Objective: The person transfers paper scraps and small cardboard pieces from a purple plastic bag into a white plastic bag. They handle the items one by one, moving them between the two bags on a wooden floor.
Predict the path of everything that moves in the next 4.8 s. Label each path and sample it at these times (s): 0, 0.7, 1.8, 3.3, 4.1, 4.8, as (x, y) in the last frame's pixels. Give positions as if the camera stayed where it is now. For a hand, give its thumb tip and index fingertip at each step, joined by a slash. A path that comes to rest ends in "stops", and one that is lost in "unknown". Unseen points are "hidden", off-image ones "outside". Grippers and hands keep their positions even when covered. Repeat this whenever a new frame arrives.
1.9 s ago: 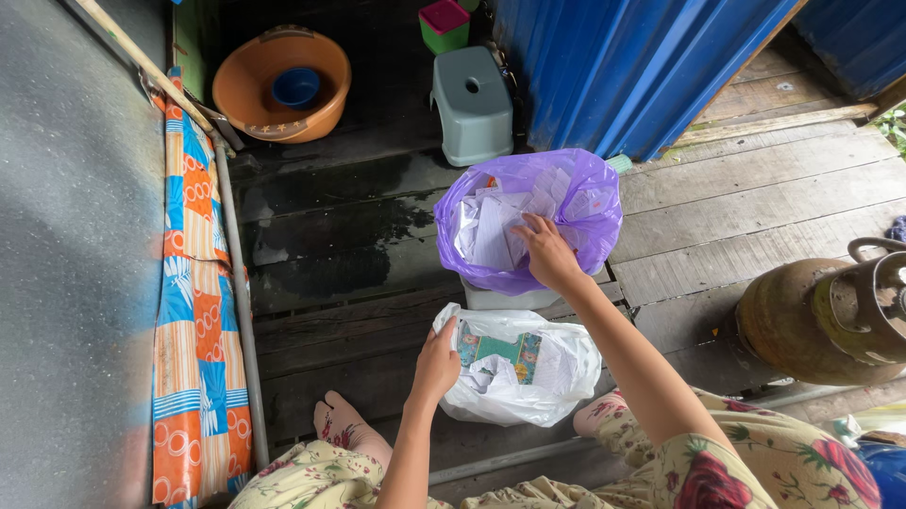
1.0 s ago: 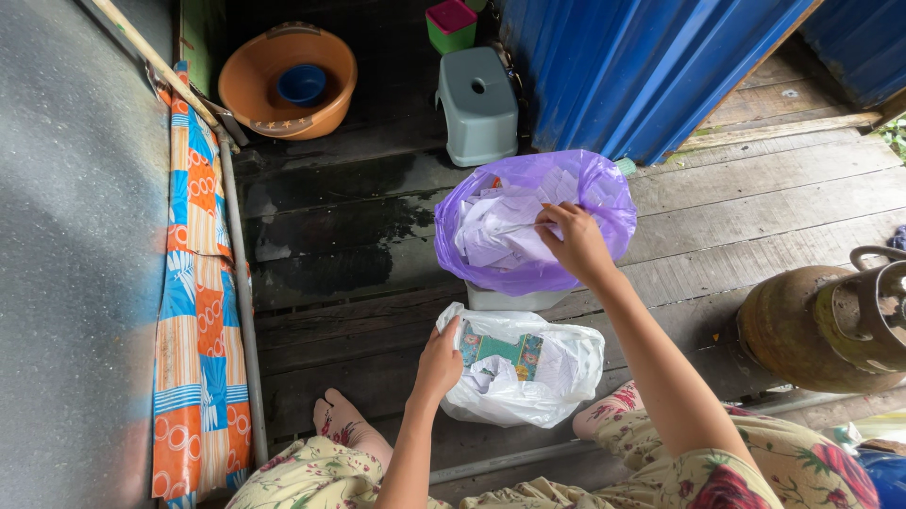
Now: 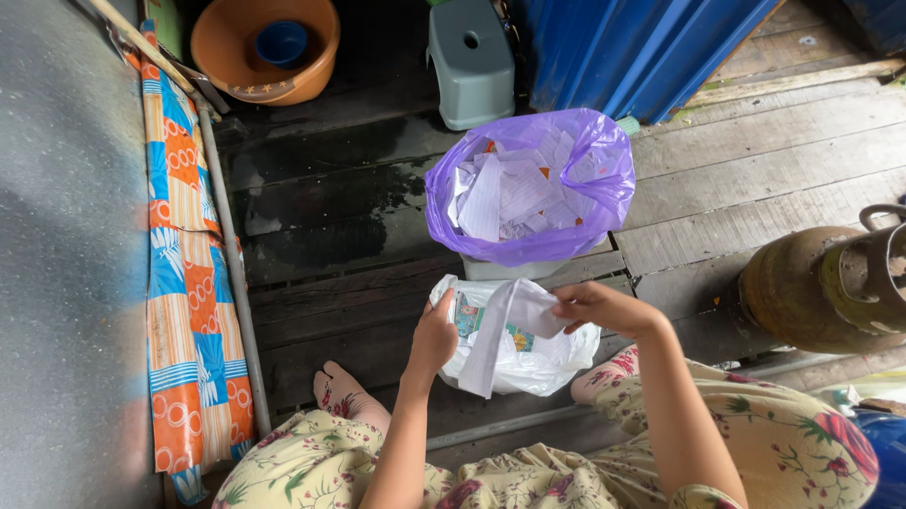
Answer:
long white paper strip: (503, 314) (485, 341) (500, 339) hidden hidden hidden
small white paper scrap: hidden hidden hidden (490, 175) (542, 242) (484, 331)
right hand: (555, 310)/(544, 312) (456, 342)/(457, 305) (481, 375)/(462, 365) (490, 224)/(477, 195) (553, 247)/(540, 221) (505, 338)/(489, 316)

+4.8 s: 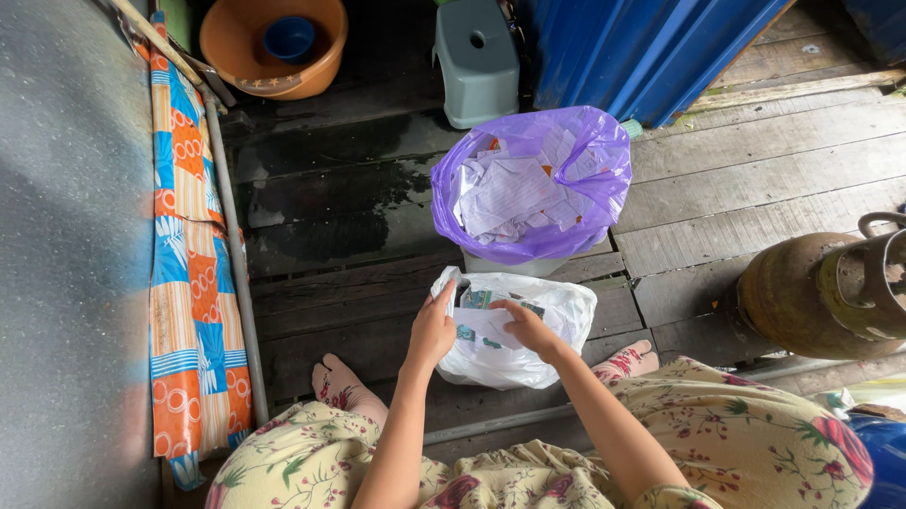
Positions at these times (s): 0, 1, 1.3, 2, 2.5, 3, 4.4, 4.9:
wide lined paper scrap: (488, 201) (488, 201) (488, 201) (495, 175) (527, 168) (548, 179) (500, 314) (498, 320)
right hand: (506, 332)/(490, 310) (496, 224)/(493, 191) (484, 238)/(482, 206) (491, 211)/(481, 199) (551, 201)/(542, 179) (576, 182)/(565, 153) (493, 369)/(476, 346) (490, 371)/(481, 356)

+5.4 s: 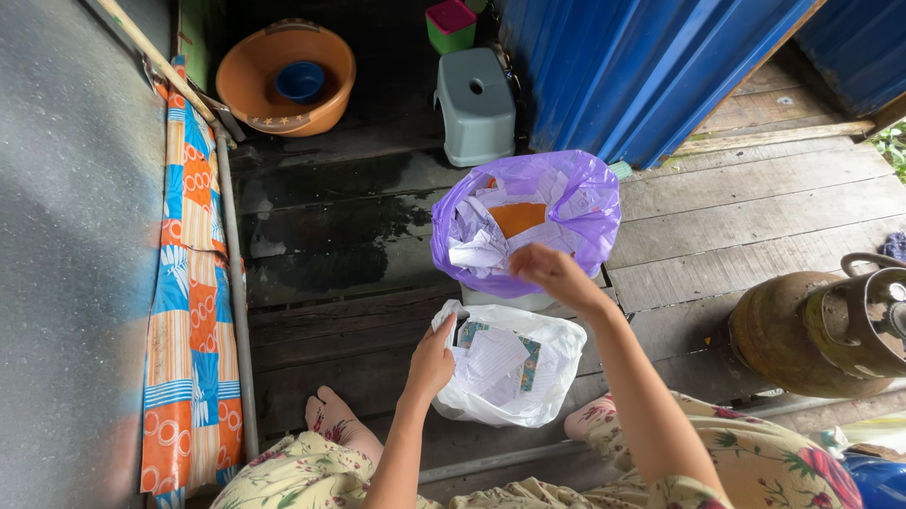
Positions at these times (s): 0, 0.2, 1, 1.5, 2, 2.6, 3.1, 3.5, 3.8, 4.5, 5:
crumpled white paper: hidden hidden hidden (524, 248) (541, 227) (565, 265) (529, 295) (510, 309) (491, 325) (503, 375) (491, 370)
right hand: (519, 274)/(510, 265) (557, 243)/(558, 216) (547, 254)/(551, 214) (528, 240)/(517, 225) (578, 238)/(554, 218) (627, 280)/(621, 279) (555, 312)/(559, 294) (534, 314)/(573, 287) (516, 327)/(520, 305) (485, 413)/(472, 406) (483, 356)/(471, 349)

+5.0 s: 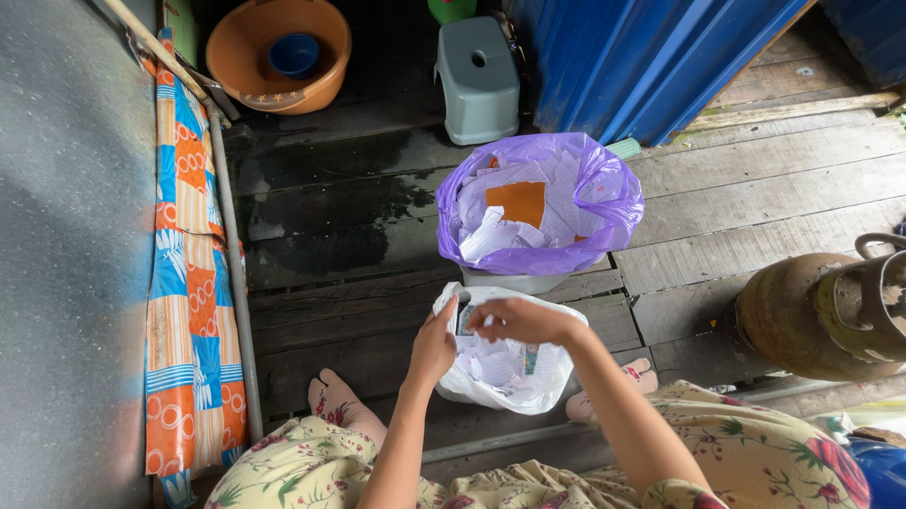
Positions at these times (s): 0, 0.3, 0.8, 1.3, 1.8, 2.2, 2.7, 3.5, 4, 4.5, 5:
curled white paper scrap: (487, 235) (487, 235) (495, 252) (517, 326) (483, 345) (483, 343) (503, 335) (501, 335) (501, 335) (501, 335) hidden
folded white paper scrap: hidden hidden hidden hidden hidden hidden hidden hidden (521, 242) (536, 197) (498, 340)
right hand: (488, 336)/(475, 329) (486, 234)/(470, 213) (501, 259)/(487, 236) (513, 322)/(497, 316) (494, 341)/(498, 339) (484, 365)/(468, 322) (475, 379)/(464, 375) (494, 286)/(478, 279) (513, 259)/(516, 225) (542, 222)/(544, 214) (521, 338)/(500, 328)

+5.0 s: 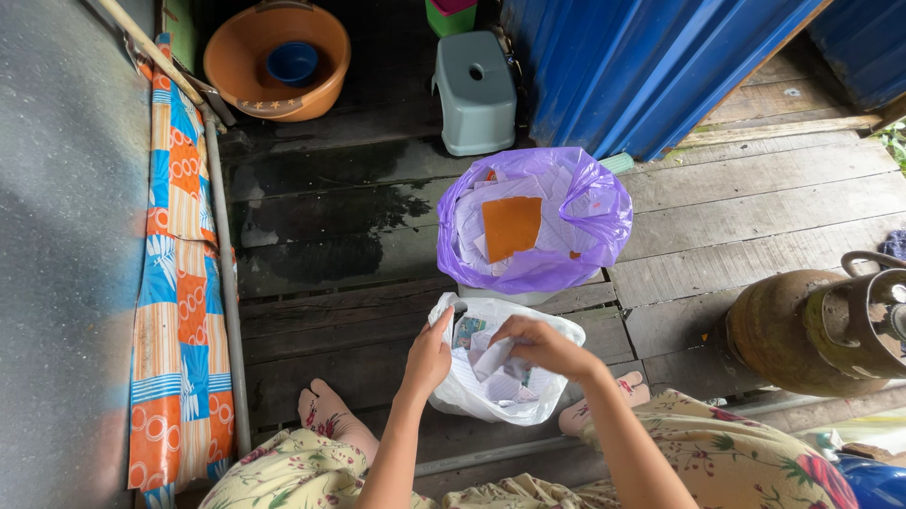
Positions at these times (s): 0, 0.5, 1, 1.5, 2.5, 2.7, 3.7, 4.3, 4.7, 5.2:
orange cardboard piece: (511, 226) (511, 226) (511, 226) (511, 226) (511, 226) (511, 226) (510, 213) (524, 216) (498, 339) (500, 347)
right hand: (518, 354)/(496, 343) (507, 356)/(488, 335) (472, 391)/(452, 368) (485, 389)/(450, 374) (526, 253)/(525, 242) (531, 289)/(541, 271) (510, 239)/(507, 212) (543, 229)/(531, 218) (515, 328)/(505, 323) (509, 356)/(492, 330)

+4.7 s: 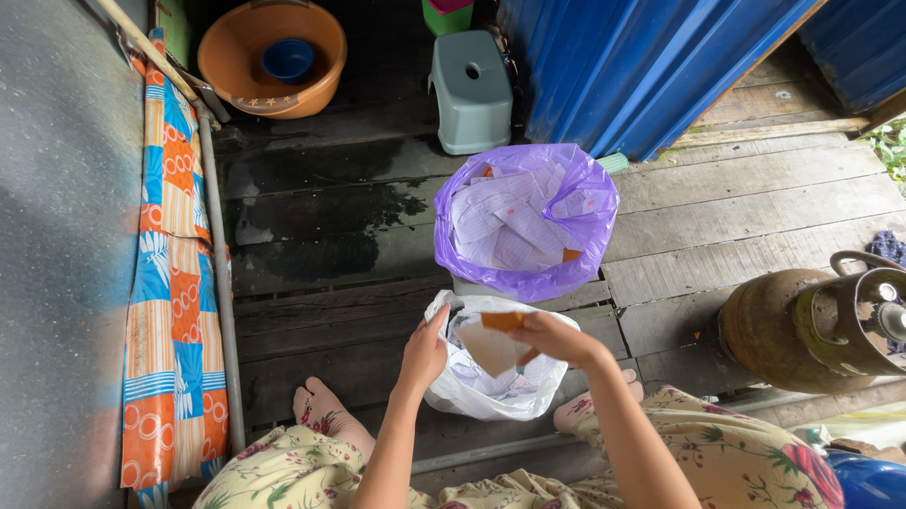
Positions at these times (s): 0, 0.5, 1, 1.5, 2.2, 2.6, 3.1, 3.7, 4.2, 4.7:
orange cardboard piece: (494, 342) (495, 349) (498, 367) (506, 362) stops
rectangular lined paper scrap: hidden hidden hidden hidden (554, 213) (554, 213) (549, 205) (549, 203) (496, 348) (474, 346)
right hand: (510, 331)/(500, 326) (504, 358)/(487, 332) (500, 380)/(476, 355) (510, 272)/(503, 264) (593, 252)/(605, 230) (576, 232)/(578, 215) (530, 256)/(546, 212) (564, 235)/(563, 234) (515, 341)/(506, 335) (472, 368)/(466, 349)

